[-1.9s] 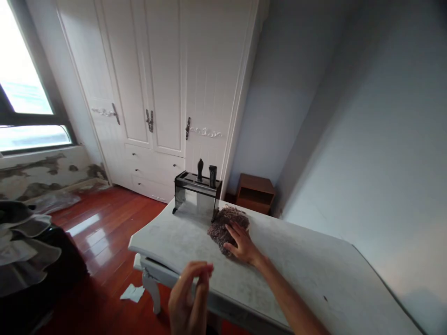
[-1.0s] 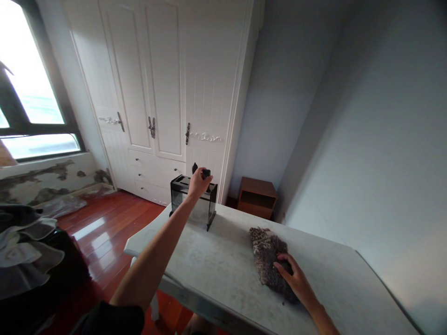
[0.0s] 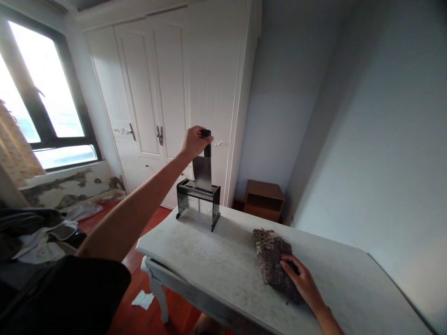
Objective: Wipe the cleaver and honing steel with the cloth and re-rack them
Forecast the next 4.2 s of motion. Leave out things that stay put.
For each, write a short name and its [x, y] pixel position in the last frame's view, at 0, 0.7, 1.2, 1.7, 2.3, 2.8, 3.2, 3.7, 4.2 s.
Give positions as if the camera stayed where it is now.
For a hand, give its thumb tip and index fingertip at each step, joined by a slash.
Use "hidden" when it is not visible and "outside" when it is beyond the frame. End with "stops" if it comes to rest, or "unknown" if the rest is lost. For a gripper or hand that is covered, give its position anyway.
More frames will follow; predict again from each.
steel cleaver with black handle: [203, 167] hidden [303, 240] [288, 254] [278, 251] [283, 226] [285, 227] [281, 228] [272, 216]
brown patterned cloth: [276, 262] [274, 259] [281, 263] [284, 266] [286, 270] [287, 262] [278, 252] [278, 251] [282, 250]
left hand: [212, 139]/[209, 134] [259, 152]/[245, 143] [276, 236]/[265, 224] [271, 271]/[258, 260] [276, 276]/[265, 274] [280, 255]/[276, 251] [274, 247]/[274, 243] [271, 247]/[269, 245] [268, 240]/[264, 237]
right hand: [282, 263]/[281, 260] [283, 261]/[291, 252] [285, 262]/[296, 253] [295, 259]/[297, 252] [298, 264]/[294, 257] [297, 251]/[288, 250] [287, 236]/[278, 240] [293, 229]/[272, 232] [286, 235]/[284, 235]

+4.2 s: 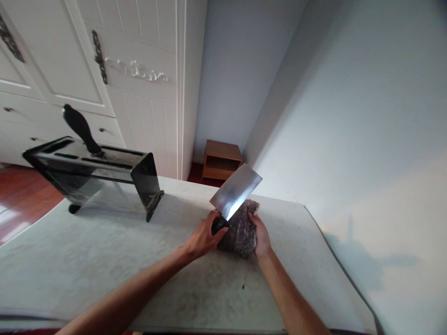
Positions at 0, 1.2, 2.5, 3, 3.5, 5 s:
steel cleaver with black handle: [233, 195] [244, 197] [237, 216] [238, 217] [237, 211] [234, 198]
brown patterned cloth: [240, 231] [249, 222] hidden [263, 228] [258, 229] [239, 243]
left hand: [226, 227]/[221, 221] [220, 241]/[223, 233] [219, 238]/[222, 233] [218, 237]/[221, 233] [219, 234]/[218, 233] [224, 230]/[220, 230]
right hand: [247, 214]/[244, 211] [225, 233]/[224, 214] unknown

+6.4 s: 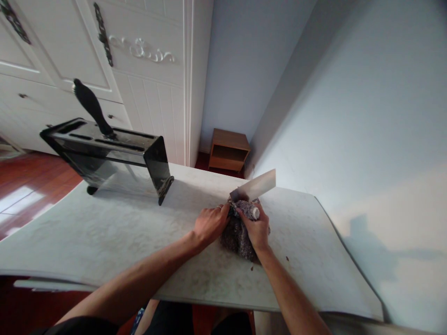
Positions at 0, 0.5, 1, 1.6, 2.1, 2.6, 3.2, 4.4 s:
steel cleaver with black handle: [249, 189] [241, 184] [238, 181] [242, 184] [254, 188] [242, 194] [245, 200] [246, 201]
brown patterned cloth: [240, 231] [242, 232] [244, 227] [247, 222] [255, 221] [251, 220] [266, 213] [272, 214]
left hand: [227, 217]/[227, 210] [227, 212]/[225, 209] [228, 207]/[226, 204] [230, 212]/[227, 209] [231, 217]/[228, 213] [232, 218]/[226, 216] [231, 219]/[227, 219] [228, 217]/[220, 221]
right hand: [238, 210]/[245, 206] [237, 211]/[242, 208] [253, 202]/[251, 201] [251, 208]/[249, 200] [235, 214]/[236, 196] [245, 205]/[248, 189] [270, 198]/[274, 189] [286, 197]/[279, 193]

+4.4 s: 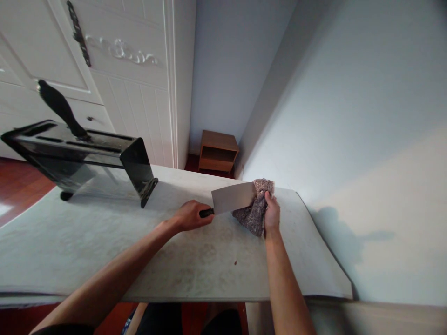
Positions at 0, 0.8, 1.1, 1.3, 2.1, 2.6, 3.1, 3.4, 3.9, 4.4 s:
steel cleaver with black handle: [229, 199] [225, 187] [226, 187] [225, 188] [231, 194] [230, 195] [230, 188] [228, 184] [230, 184] [230, 188]
brown patterned cloth: [255, 210] [251, 209] [250, 208] [240, 211] [236, 212] [237, 211] [242, 210] [239, 209] [228, 222] [233, 217]
left hand: [212, 215]/[204, 220] [214, 207]/[209, 212] [211, 206]/[207, 205] [211, 207]/[207, 204] [215, 211]/[211, 208] [214, 211]/[209, 208] [212, 209]/[209, 211] [215, 206]/[211, 207] [216, 208]/[213, 203] [215, 211]/[213, 209]

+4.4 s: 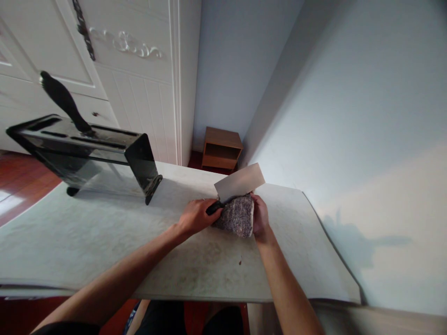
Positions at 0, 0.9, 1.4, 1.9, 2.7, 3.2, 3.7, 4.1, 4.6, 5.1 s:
steel cleaver with black handle: [235, 186] [234, 187] [229, 186] [219, 171] [232, 174] [234, 177] [228, 177] [231, 182] stops
brown patterned cloth: [237, 216] [262, 200] [251, 197] [247, 199] [239, 208] [239, 210] [239, 213] [240, 216] [244, 213] [243, 212]
left hand: [220, 209]/[217, 208] [217, 207]/[211, 211] [222, 208]/[221, 207] [206, 186]/[212, 196] [211, 190]/[213, 211] [214, 194]/[215, 215] [207, 188]/[215, 208] [209, 189]/[217, 210] [214, 201]/[219, 217] [212, 203]/[218, 213]
right hand: [250, 195]/[243, 194] [277, 196]/[270, 190] [267, 191]/[259, 186] [263, 191]/[255, 186] [225, 206]/[226, 208] [227, 207]/[221, 204] [235, 202]/[230, 197] [237, 202]/[236, 194] [225, 211]/[218, 204] [227, 210]/[220, 204]

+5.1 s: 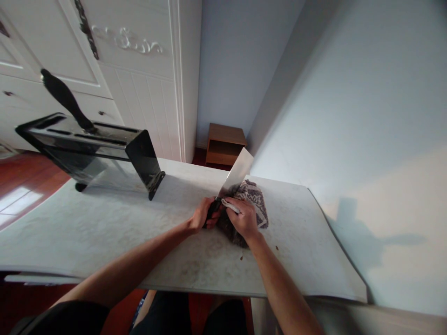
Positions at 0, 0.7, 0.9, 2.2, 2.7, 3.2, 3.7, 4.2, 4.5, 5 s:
steel cleaver with black handle: [234, 178] [234, 176] [239, 183] [228, 174] [231, 183] [232, 194] [228, 186] [234, 180] [232, 189] [230, 204]
brown patterned cloth: [244, 208] [233, 222] [234, 223] [232, 220] [236, 219] [252, 210] [252, 204] [254, 201] [254, 202] [270, 203]
left hand: [214, 199]/[219, 209] [215, 189]/[217, 208] [218, 190]/[218, 212] [208, 180]/[211, 203] [212, 185]/[209, 205] [213, 191]/[205, 209] [212, 185]/[208, 205] [212, 185]/[212, 209] [211, 185]/[212, 211] [213, 188]/[210, 216]
right hand: [228, 206]/[222, 200] [239, 195]/[232, 197] [238, 196]/[232, 198] [240, 197]/[238, 194] [244, 193]/[242, 192] [264, 190]/[258, 189] [263, 190]/[267, 185] [226, 211]/[217, 199] [224, 211]/[220, 193] [240, 198]/[251, 179]

